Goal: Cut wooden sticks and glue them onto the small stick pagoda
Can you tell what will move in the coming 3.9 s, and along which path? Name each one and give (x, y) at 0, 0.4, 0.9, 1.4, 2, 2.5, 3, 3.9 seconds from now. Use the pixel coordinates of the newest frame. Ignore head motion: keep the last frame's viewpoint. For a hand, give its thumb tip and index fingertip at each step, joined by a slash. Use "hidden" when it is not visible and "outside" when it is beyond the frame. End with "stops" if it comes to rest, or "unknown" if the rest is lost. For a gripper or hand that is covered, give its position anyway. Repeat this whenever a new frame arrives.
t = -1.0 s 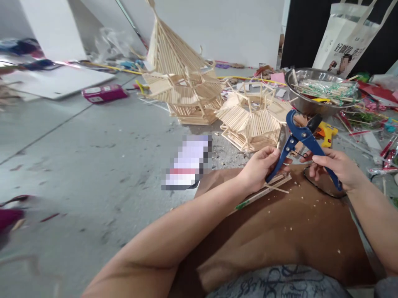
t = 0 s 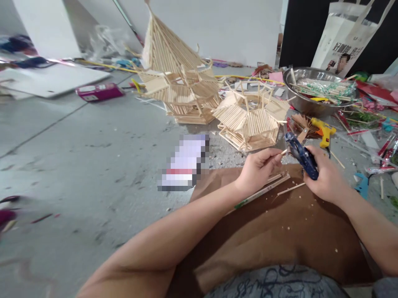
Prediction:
blue cutting pliers: (302, 156) (297, 160) (296, 160) (296, 161) (295, 161) (295, 163) (298, 160) (294, 161)
left hand: (281, 155)/(285, 158) (281, 158)/(285, 160) (281, 159)/(283, 167) (280, 159)/(285, 163) (279, 160)/(285, 166) (277, 162)/(281, 169) (280, 160)/(286, 161) (279, 160)/(281, 159)
right hand: (307, 173)/(301, 151) (303, 174)/(297, 152) (303, 176)/(296, 153) (303, 176)/(296, 154) (303, 176)/(297, 156) (301, 176)/(297, 161) (299, 172)/(299, 164) (300, 175)/(296, 154)

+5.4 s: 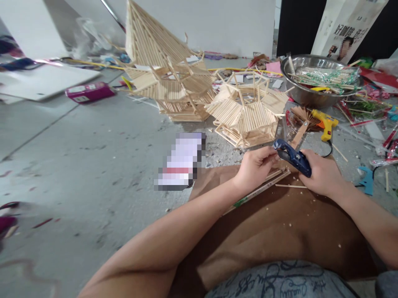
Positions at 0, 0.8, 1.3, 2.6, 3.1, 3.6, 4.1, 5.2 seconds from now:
blue cutting pliers: (294, 157) (301, 148) (299, 166) (296, 168) stops
yellow hot glue gun: (326, 123) (326, 123) (326, 123) (326, 123) (326, 123) (326, 123) (326, 123) (352, 115)
short wooden stick piece: (276, 150) (280, 148) (265, 122) (254, 87) (254, 85) (255, 78) (287, 135) (276, 139)
left hand: (277, 157)/(282, 158) (279, 151)/(281, 153) (267, 123)/(265, 126) (250, 92)/(247, 96) (249, 92)/(248, 94) (251, 91)/(251, 93) (288, 142)/(282, 146) (277, 145)/(276, 147)
right hand: (301, 171)/(297, 154) (305, 162)/(305, 149) (290, 168)/(296, 150) (258, 89)/(254, 90) (258, 89)/(255, 89) (262, 89)/(256, 78) (330, 128)/(335, 134) (334, 138)/(330, 130)

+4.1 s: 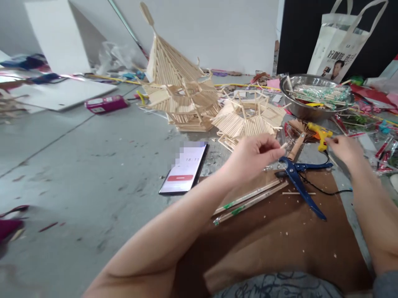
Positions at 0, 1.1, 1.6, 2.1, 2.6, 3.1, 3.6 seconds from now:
yellow hot glue gun: (322, 135) (340, 130) (319, 143) (318, 144) (317, 144) stops
short wooden stick piece: (283, 147) (274, 150) (273, 148) stops
left hand: (283, 153)/(278, 156) (275, 155)/(274, 157) (274, 154)/(274, 155) (274, 154)/(273, 155) (274, 154)/(273, 156) (274, 154)/(273, 156) (272, 151)/(272, 154)
right hand: (325, 140)/(331, 145) (325, 150)/(322, 142) (312, 155)/(310, 156) (309, 156)/(309, 156) (306, 158)/(308, 154) (305, 157)/(309, 154) (305, 158)/(306, 157)

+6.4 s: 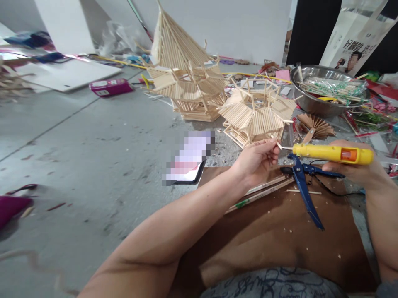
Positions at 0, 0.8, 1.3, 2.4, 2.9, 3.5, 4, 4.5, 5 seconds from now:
yellow hot glue gun: (334, 154) (334, 155) (333, 153) (334, 154) (331, 155) (375, 122) (338, 133) (344, 132) (344, 132)
short wooden stick piece: (279, 146) (278, 145) (278, 145) (278, 146) (277, 145) (280, 144) (283, 145) (278, 137) (277, 135)
left hand: (277, 140)/(277, 145) (276, 139)/(276, 144) (276, 139)/(276, 145) (277, 139)/(276, 145) (276, 139)/(276, 145) (280, 137)/(270, 149) (282, 139)/(274, 149) (278, 136)/(277, 142) (280, 135)/(270, 139)
right hand: (322, 168)/(325, 159) (321, 168)/(324, 159) (321, 167)/(324, 158) (320, 166)/(323, 159) (319, 167)/(323, 160) (366, 123)/(363, 129) (336, 131)/(343, 141) (283, 141)/(282, 135) (281, 116)/(279, 120)

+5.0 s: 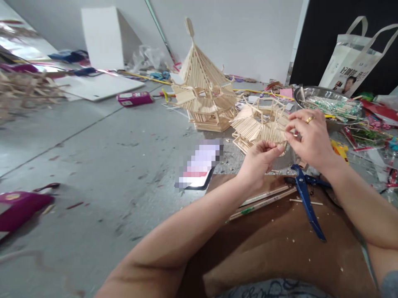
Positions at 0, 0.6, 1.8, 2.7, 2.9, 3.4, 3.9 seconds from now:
short wooden stick piece: (283, 147) (263, 112) (266, 112) (272, 112) stops
left hand: (286, 147)/(277, 150) (261, 123)/(260, 110) (267, 118)/(266, 113) (268, 112)/(266, 115) (268, 112)/(267, 115) (270, 112)/(271, 114) (270, 113)/(270, 113)
right hand: (287, 131)/(285, 134) (268, 108)/(274, 112) (265, 111)/(269, 112) (271, 116)/(272, 111) stops

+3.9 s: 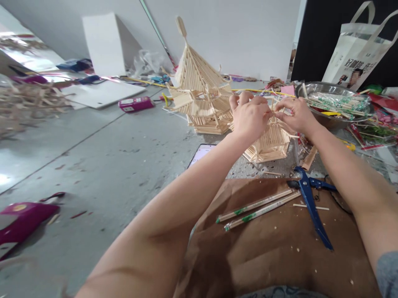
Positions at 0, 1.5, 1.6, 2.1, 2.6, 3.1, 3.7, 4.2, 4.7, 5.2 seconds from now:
left hand: (270, 113)/(271, 113) (270, 109)/(272, 113) (270, 109)/(272, 114) (270, 110)/(274, 114) (270, 110)/(269, 115) (269, 117)/(268, 112) (260, 117)/(260, 105) (272, 140)/(277, 128) (314, 187)/(311, 182) (302, 158)/(298, 159)
right hand: (272, 113)/(274, 113) (274, 111)/(273, 112) (275, 110)/(274, 112) (275, 110)/(274, 114) (275, 110)/(273, 113) (275, 114)/(272, 109) (290, 105)/(290, 106) (315, 124)/(314, 130) (302, 151)/(317, 165) (298, 160)/(298, 163)

